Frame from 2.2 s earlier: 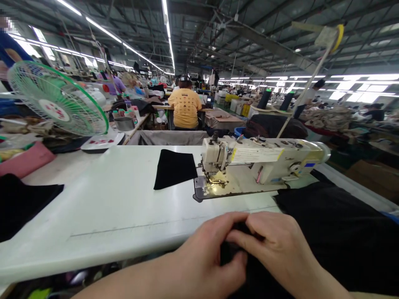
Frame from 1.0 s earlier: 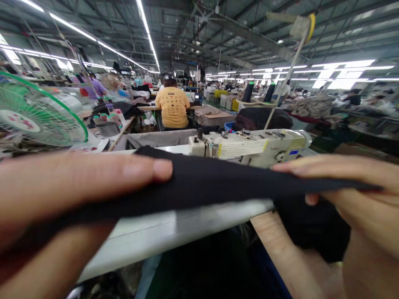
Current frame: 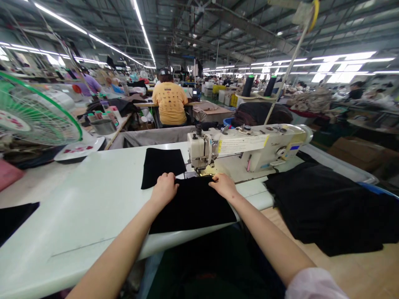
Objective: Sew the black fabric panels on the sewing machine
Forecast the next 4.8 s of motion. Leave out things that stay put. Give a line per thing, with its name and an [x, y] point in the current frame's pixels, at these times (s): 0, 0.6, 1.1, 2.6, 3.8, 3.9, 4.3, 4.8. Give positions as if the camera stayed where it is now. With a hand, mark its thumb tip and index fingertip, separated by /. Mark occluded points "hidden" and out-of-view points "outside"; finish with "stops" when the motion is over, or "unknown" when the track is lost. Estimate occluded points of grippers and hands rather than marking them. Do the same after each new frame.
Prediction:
black fabric panel: [193, 204] [188, 214] [191, 207] [211, 197] [180, 216] [180, 213] [180, 209] [182, 192]
left hand: [176, 184]/[176, 182] [168, 192]/[162, 189] [160, 189]/[159, 186] [172, 188]/[156, 190] [193, 178]/[192, 177] [194, 176]/[194, 174] [195, 174]/[194, 170] [200, 224]/[211, 214]
right hand: [211, 184]/[214, 184] [215, 187]/[216, 185] [235, 187]/[233, 181] [241, 178]/[242, 178] [215, 224]/[209, 228] [215, 222]/[209, 226] [214, 223]/[208, 226] [214, 217]/[204, 213]

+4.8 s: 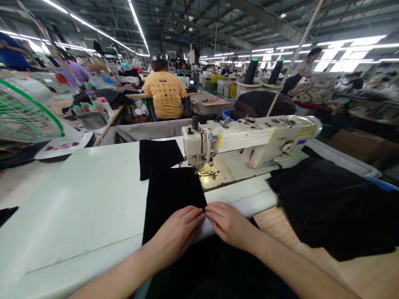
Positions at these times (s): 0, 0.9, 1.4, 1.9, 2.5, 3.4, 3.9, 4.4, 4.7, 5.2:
black fabric panel: [174, 199] [164, 165] [147, 166] [151, 165] stops
black fabric panel: hidden hidden [325, 195] [335, 197] [229, 225] [198, 188] [190, 224] [184, 205] [186, 221] [192, 217]
left hand: [197, 230]/[209, 219] [190, 181]/[193, 171] [173, 181]/[176, 172] [203, 221]/[213, 216] [210, 202]/[225, 181] unknown
right hand: [213, 221]/[201, 218] [222, 183]/[216, 179] [299, 200]/[300, 203] [300, 194]/[307, 197] [233, 254]/[238, 180] [312, 188]/[288, 186] [228, 227]/[239, 242] [208, 186]/[209, 185] [215, 197]/[215, 190] [233, 191]/[229, 186]

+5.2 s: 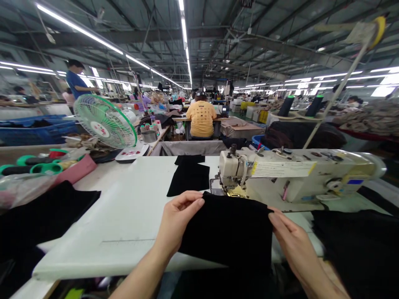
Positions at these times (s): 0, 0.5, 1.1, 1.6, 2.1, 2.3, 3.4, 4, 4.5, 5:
black fabric panel: [228, 230] [234, 227] [232, 219] [230, 225] [201, 225] [202, 239] [206, 226] [206, 196] [203, 176] [197, 178]
left hand: [203, 200]/[202, 200] [206, 198]/[202, 198] [205, 202]/[195, 196] [200, 208]/[188, 205] unknown
right hand: [268, 217]/[263, 211] [274, 214]/[274, 209] [279, 209]/[278, 208] [283, 210]/[286, 207] [249, 241]/[249, 240] [237, 249]/[240, 246] [247, 251]/[239, 251] [237, 221]/[230, 217] [235, 204]/[229, 199] [375, 247]/[377, 249]

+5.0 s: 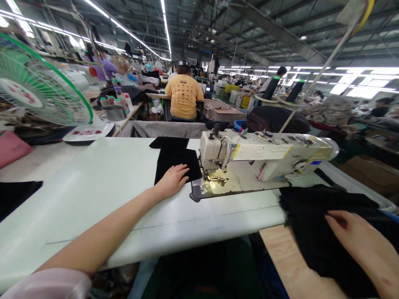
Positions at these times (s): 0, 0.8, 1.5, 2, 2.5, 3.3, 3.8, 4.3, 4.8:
black fabric panel: [175, 164] [171, 161] [167, 163] stops
black fabric panel: [337, 224] [337, 224] [343, 222] [347, 200] [271, 227] [221, 208] [213, 221] [207, 231] [208, 208]
left hand: [187, 177]/[189, 170] [196, 160]/[194, 152] [188, 191]/[198, 177] [230, 229]/[246, 200] [278, 202]/[257, 201] [219, 164]/[207, 167] unknown
right hand: [322, 214]/[322, 216] [309, 231]/[309, 225] [343, 223]/[339, 224] [389, 202]/[380, 202] [357, 209]/[301, 207] [275, 176]/[276, 185] unknown

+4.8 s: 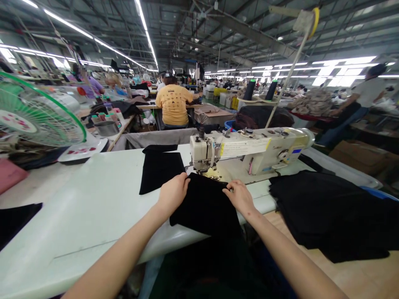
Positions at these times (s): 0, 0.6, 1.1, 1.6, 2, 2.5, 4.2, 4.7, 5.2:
black fabric panel: [204, 206] [208, 209] [205, 213] [209, 213] [192, 207] [195, 204] [166, 223] [183, 225] [184, 210]
left hand: [188, 179]/[187, 182] [176, 227]/[176, 231] [188, 199]/[181, 203] [187, 196]/[182, 194] [172, 184]/[172, 186] [169, 180]/[166, 180] [175, 164]/[174, 163] [193, 183]/[193, 182] [197, 177]/[196, 174]
right hand: [225, 189]/[227, 192] [225, 189]/[228, 192] [225, 190]/[228, 192] [230, 192]/[233, 194] [237, 188]/[237, 187] [242, 182]/[241, 179] [218, 240]/[220, 233] [220, 230]/[215, 237] [216, 225]/[210, 229]

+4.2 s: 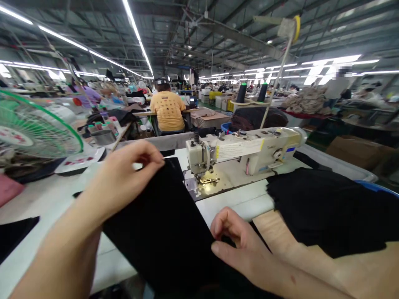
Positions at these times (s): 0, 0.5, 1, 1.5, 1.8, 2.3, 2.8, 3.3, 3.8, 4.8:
black fabric panel: [159, 228] [181, 235] [181, 220] [180, 209] [179, 197] [174, 174] [170, 176] [166, 188] [158, 168] [160, 175]
black fabric panel: hidden hidden hidden hidden hidden hidden [320, 200] [320, 200] [320, 200] [312, 201]
left hand: [170, 170]/[170, 170] [192, 188]/[191, 187] [195, 182]/[194, 179] [203, 228]/[211, 224] [203, 221]/[210, 214] [196, 191]/[199, 188] [193, 189]/[194, 180] [187, 182]/[191, 177] [183, 160]/[182, 156] [240, 223]/[243, 188]
right hand: [216, 243]/[217, 236] [219, 234]/[215, 241] [216, 229]/[210, 233] [219, 234]/[209, 231] [213, 218]/[205, 215] [204, 190]/[200, 190] [212, 206]/[204, 202] [192, 210]/[189, 199] [261, 195]/[257, 193] [294, 173]/[295, 181]

